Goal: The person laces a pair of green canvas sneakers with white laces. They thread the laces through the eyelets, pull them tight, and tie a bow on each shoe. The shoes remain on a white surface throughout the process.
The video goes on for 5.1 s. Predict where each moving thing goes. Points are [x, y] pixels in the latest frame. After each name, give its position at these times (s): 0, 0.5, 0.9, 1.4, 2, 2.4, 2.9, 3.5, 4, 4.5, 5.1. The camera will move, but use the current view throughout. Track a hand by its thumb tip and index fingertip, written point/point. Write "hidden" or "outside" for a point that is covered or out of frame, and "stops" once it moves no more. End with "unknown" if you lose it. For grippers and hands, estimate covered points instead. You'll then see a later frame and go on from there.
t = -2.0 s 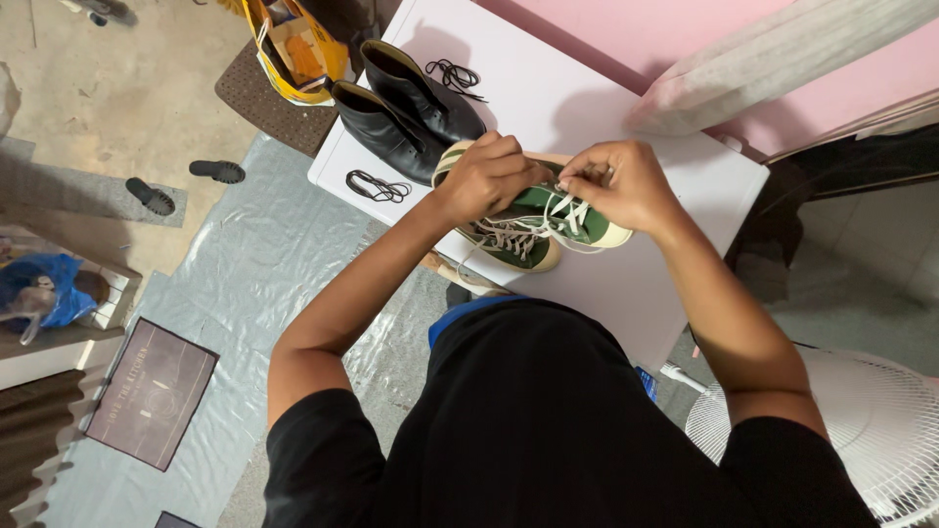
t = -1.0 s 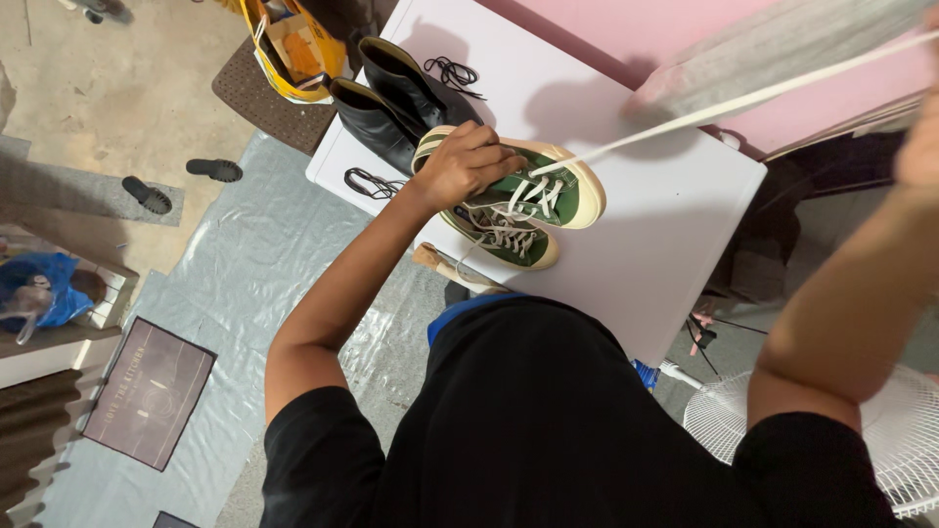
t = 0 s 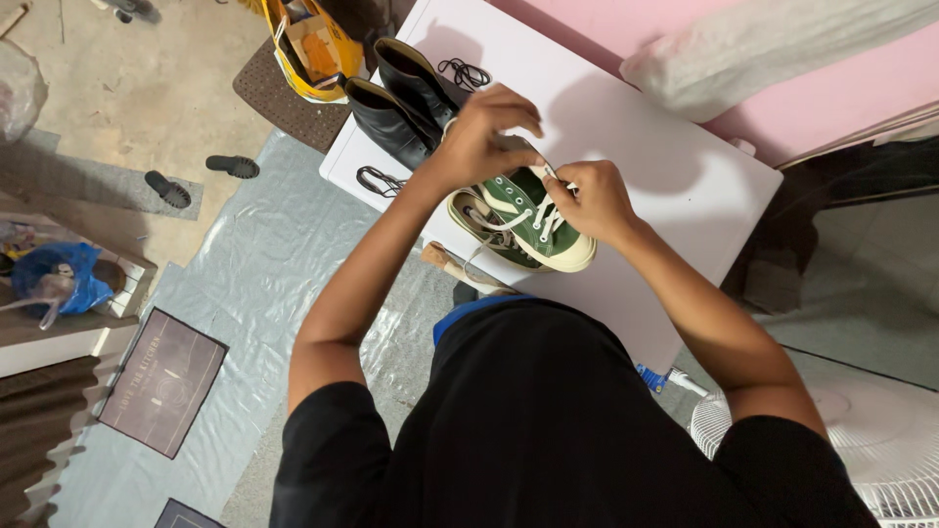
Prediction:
green canvas sneaker: [521, 208] [532, 202] [527, 205] [524, 211] [525, 214] [525, 205] [524, 194] [533, 179] [532, 190] [526, 197] [510, 196]
white shoelace: [549, 210] [567, 206] [566, 207] [563, 218] [562, 220] [542, 216] [586, 212] [535, 232] [557, 189] [558, 185] [530, 204]
left hand: [537, 160]/[534, 139] [519, 197]/[522, 180] [519, 198]/[531, 182] [526, 196]/[539, 187] [528, 200]/[544, 189] [531, 194]/[541, 180] [522, 181]/[537, 170] [516, 181]/[515, 175] [519, 189]/[523, 181] [523, 157]/[522, 151] [514, 158]/[513, 150]
right hand: [547, 180]/[558, 189] [566, 171]/[564, 186] [576, 181]/[561, 175] [561, 201]/[550, 195] [562, 204]/[556, 186] [549, 202]/[548, 195] [706, 264]/[717, 259] [610, 373]/[591, 348] [571, 237]/[581, 165] [573, 237]/[579, 163] [538, 215]/[538, 210]

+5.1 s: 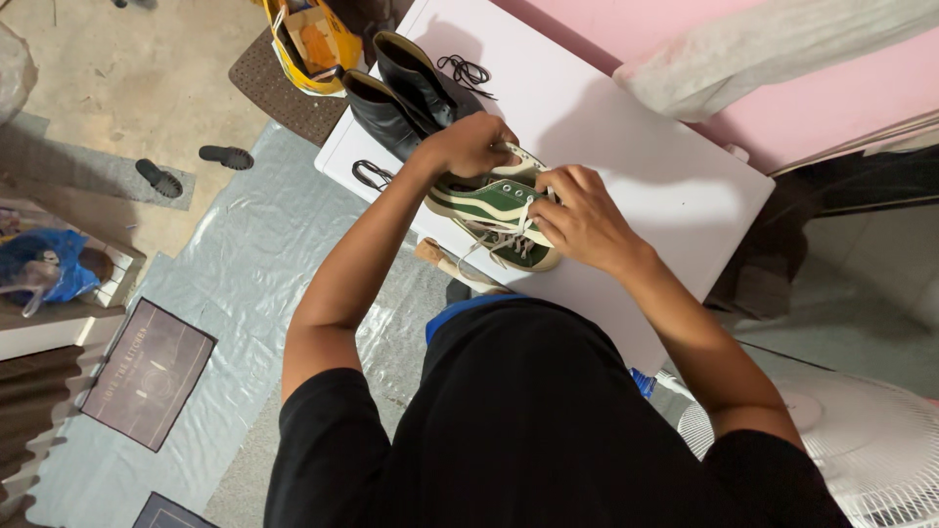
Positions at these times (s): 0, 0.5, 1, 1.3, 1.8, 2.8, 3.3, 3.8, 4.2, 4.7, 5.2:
green canvas sneaker: [509, 199] [510, 215] [513, 209] [514, 213] [523, 209] [520, 219] [525, 222] [530, 231] [526, 216] stops
white shoelace: [530, 210] [535, 213] [593, 222] [592, 219] [555, 197] [549, 204] [554, 211] [566, 227] [546, 212] [548, 199] [545, 196]
left hand: [514, 162]/[514, 153] [521, 178]/[512, 171] [509, 170]/[508, 163] [516, 172]/[500, 171] [521, 179]/[524, 178] [530, 182]/[531, 192] [534, 199]/[538, 198] [534, 212]/[542, 205] [531, 194]/[531, 191] stops
right hand: [538, 220]/[538, 215] [550, 249]/[552, 245] [817, 303]/[823, 312] [872, 208]/[860, 204] [572, 179]/[565, 176] [548, 188]/[553, 190] [543, 207]/[554, 182] [553, 203]/[549, 201] [548, 224]/[548, 211] [551, 205]/[557, 206] [546, 200]/[555, 202]

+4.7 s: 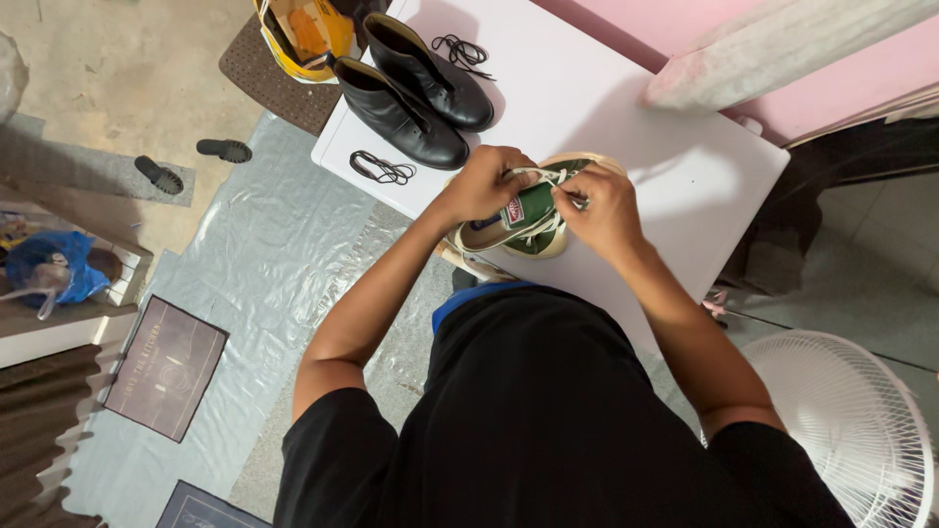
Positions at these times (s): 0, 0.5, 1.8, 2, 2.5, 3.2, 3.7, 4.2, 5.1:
green canvas sneaker: [533, 202] [532, 205] [530, 224] [532, 221] [529, 213] [525, 206] [530, 223] [527, 211] [526, 186]
white shoelace: [553, 183] [551, 180] [564, 201] [556, 198] [552, 211] [560, 206] [556, 228] [533, 215] [519, 200]
left hand: [534, 178]/[537, 174] [538, 182]/[539, 178] [523, 201]/[530, 194] [527, 197]/[533, 191] [533, 164]/[532, 148] [516, 189]/[498, 191] [530, 206]/[519, 206] [522, 195]/[510, 198] [503, 176]/[508, 169]
right hand: [557, 190]/[563, 190] [551, 185]/[560, 186] outside [808, 89]/[794, 72] [557, 193]/[561, 192] [605, 162]/[588, 147] [551, 210]/[537, 201] [540, 213]/[537, 197] [494, 303]/[487, 294]

